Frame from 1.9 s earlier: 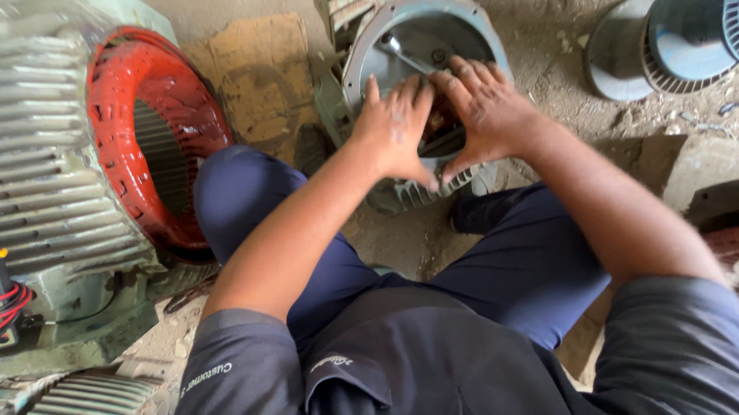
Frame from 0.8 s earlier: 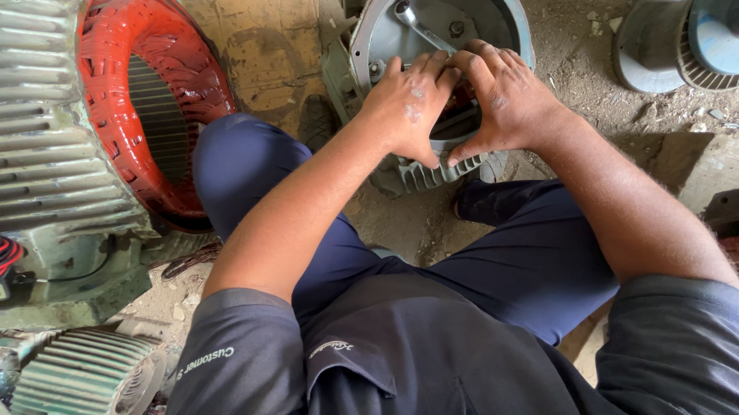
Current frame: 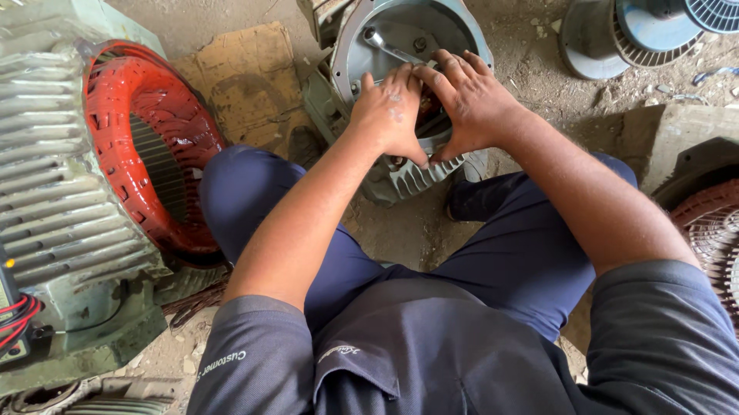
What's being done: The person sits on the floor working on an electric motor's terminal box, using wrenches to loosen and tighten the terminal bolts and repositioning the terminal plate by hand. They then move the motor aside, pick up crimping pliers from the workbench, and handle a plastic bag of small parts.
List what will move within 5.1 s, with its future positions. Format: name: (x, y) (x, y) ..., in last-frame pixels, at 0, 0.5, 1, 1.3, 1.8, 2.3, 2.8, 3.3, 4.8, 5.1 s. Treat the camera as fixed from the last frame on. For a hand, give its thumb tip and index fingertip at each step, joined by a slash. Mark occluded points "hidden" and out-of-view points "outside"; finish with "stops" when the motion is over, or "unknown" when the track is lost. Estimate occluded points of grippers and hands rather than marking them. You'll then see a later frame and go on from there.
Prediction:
long steel ring wrench: (418, 62) (416, 65) (418, 61) (421, 62) (418, 66) (422, 63) (418, 60) (448, 70) (402, 109) (381, 101)
short steel open-ended wrench: hidden hidden hidden hidden hidden hidden (427, 74) (457, 54) (448, 94) (407, 76)
left hand: (419, 167)/(412, 68) (421, 163)/(415, 76) (422, 171)/(411, 76) (426, 170)/(415, 72) (418, 161)/(411, 92) (426, 169)/(417, 62) (405, 99)/(401, 78) (428, 57)/(420, 31) (392, 104)/(392, 92) (407, 68)/(411, 61)
right hand: (436, 163)/(419, 63) (443, 157)/(423, 62) (436, 171)/(421, 52) (439, 172)/(424, 55) (434, 158)/(421, 64) (431, 106)/(427, 51) (423, 87)/(423, 62) (476, 62)/(472, 46) (438, 108)/(433, 82) (401, 115)/(408, 86)

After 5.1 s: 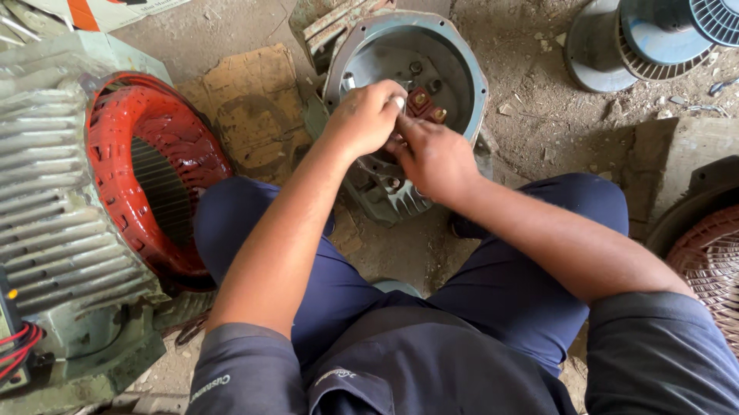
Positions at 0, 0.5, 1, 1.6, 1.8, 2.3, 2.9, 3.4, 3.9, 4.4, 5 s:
long steel ring wrench: (372, 133) (388, 129) (388, 129) (388, 129) (388, 129) (388, 129) (388, 129) (391, 133) (392, 136) stops
short steel open-ended wrench: (398, 106) (404, 84) (407, 94) (414, 94) (414, 94) (415, 95) (416, 93) (415, 101) stops
left hand: (399, 97)/(404, 89) (389, 98)/(386, 78) (395, 106)/(392, 85) (409, 100)/(404, 83) (409, 100)/(405, 85) (407, 103)/(413, 100) (411, 132)/(403, 120) (387, 135)/(352, 41) (399, 140)/(354, 50) (404, 140)/(351, 51) (400, 135)/(340, 50)
right hand: (392, 145)/(399, 117) (384, 147)/(399, 129) (395, 147)/(409, 133) (410, 138)/(419, 123) (410, 138)/(419, 125) (411, 143)/(423, 122) (423, 141)/(427, 112) (419, 140)/(436, 125) stops

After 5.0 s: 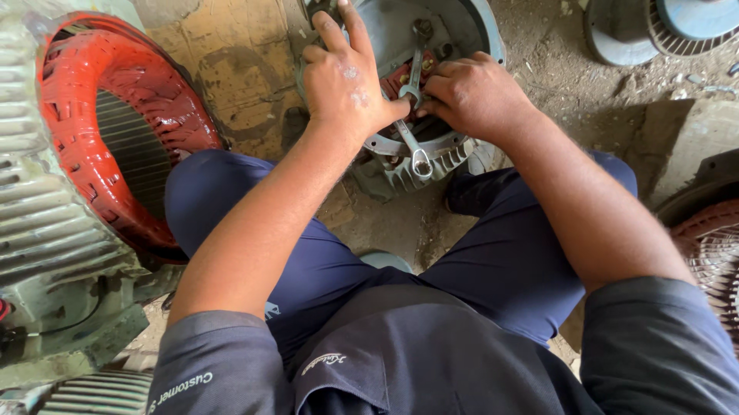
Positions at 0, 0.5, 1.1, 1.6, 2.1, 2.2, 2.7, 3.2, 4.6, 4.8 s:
short steel open-ended wrench: (416, 67) (415, 68) (412, 68) (410, 66) (405, 65) (406, 62) (407, 62) (405, 60) (384, 81) (395, 63)
left hand: (398, 104)/outside (398, 102)/(340, 11) (396, 97)/(345, 44) (390, 91)/(354, 53) unknown
right hand: (422, 114)/(433, 94) (420, 113)/(437, 98) (421, 108)/(434, 96) (417, 102)/(440, 94) (403, 97)/(428, 87) (404, 94)/(422, 81) (400, 92)/(416, 88) (399, 96)/(415, 93) (389, 95)/(401, 93) (380, 91)/(399, 87)

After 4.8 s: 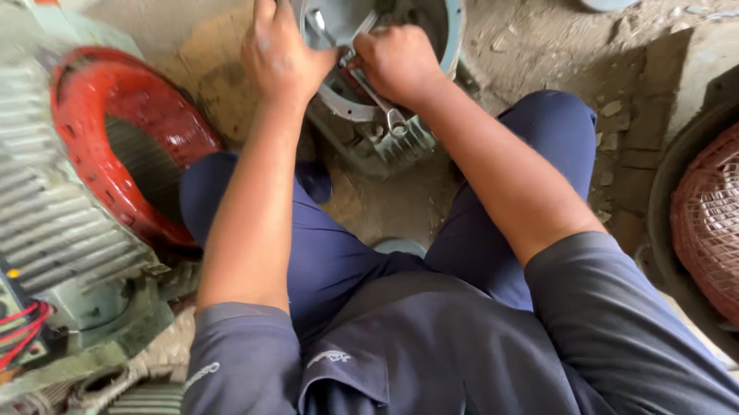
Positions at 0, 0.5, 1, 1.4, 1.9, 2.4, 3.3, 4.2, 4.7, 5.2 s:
long steel ring wrench: (356, 73) (355, 73) (355, 69) (356, 69) (357, 73) (362, 66) (452, 144) outside hidden hidden
short steel open-ended wrench: (363, 31) (367, 28) (363, 22) (364, 36) (364, 34) (421, 6) (474, 110) outside hidden hidden
left hand: (333, 36)/(300, 8) (342, 50)/(289, 14) (338, 44)/outside (340, 48)/outside (343, 38)/(325, 30) (361, 55)/(362, 51) (453, 150)/(455, 119) (588, 75)/(589, 63) (583, 80)/(578, 78) (579, 85)/(580, 78)
right hand: (354, 61)/(371, 54) (361, 64)/(378, 60) (360, 61)/(372, 57) (349, 76)/(357, 29) (351, 58)/(363, 22) (464, 28)/outside (464, 147)/(461, 127) outside unknown

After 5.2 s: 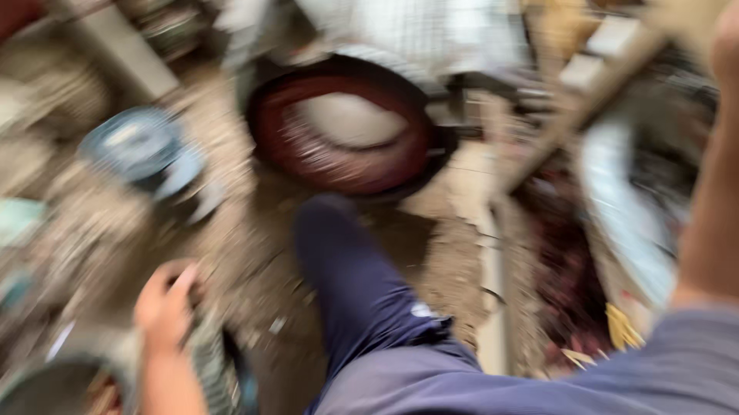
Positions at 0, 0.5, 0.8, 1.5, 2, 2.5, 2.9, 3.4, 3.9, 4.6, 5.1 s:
small grey-green electric motor with open round terminal box: (75, 390) (75, 390) (75, 390) (84, 413) (81, 413) (96, 413) (100, 411) (85, 411) outside outside outside
left hand: (189, 272)/(190, 267) outside outside outside outside outside outside outside outside outside outside
right hand: (663, 33)/(681, 12) (257, 292)/(247, 279) (142, 365)/(93, 351) (121, 369)/(74, 337) (98, 371)/(74, 338) (108, 372)/(79, 335) (96, 367)/(69, 323) (106, 357)/(93, 333) (110, 356)/(107, 337) (41, 341)/(84, 342) (10, 374)/(56, 377)

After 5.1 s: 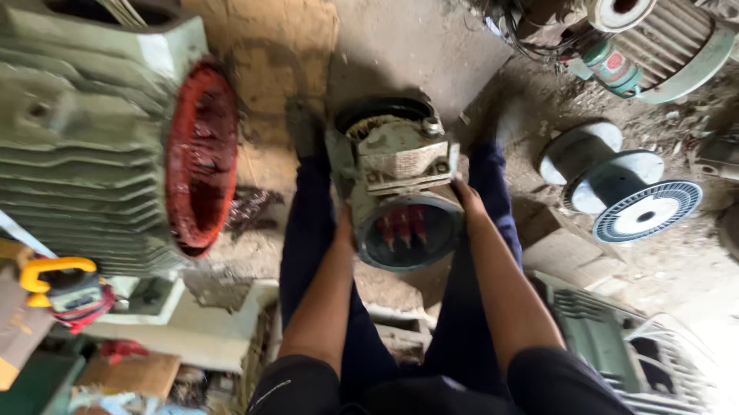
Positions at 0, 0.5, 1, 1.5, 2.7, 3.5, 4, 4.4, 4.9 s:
small grey-green electric motor with open round terminal box: (398, 187) (396, 179) (401, 171) (404, 151) (385, 41) (378, 55) (388, 32) (391, 26) (391, 26)
left hand: (351, 179)/(379, 187) (347, 183)/(370, 189) (348, 176)/(375, 170) (349, 155)/(378, 145) (315, 63)/(350, 49) (372, 40)/(401, 34) (363, 4)/outside (345, 128)/(355, 123) outside/(567, 300)
right hand: (454, 155)/(435, 162) (444, 161)/(431, 165) (441, 142)/(433, 147) (442, 116)/(443, 125) outside (449, 70)/(466, 40) (450, 34)/outside (511, 68)/(571, 30) (598, 341)/(621, 268)

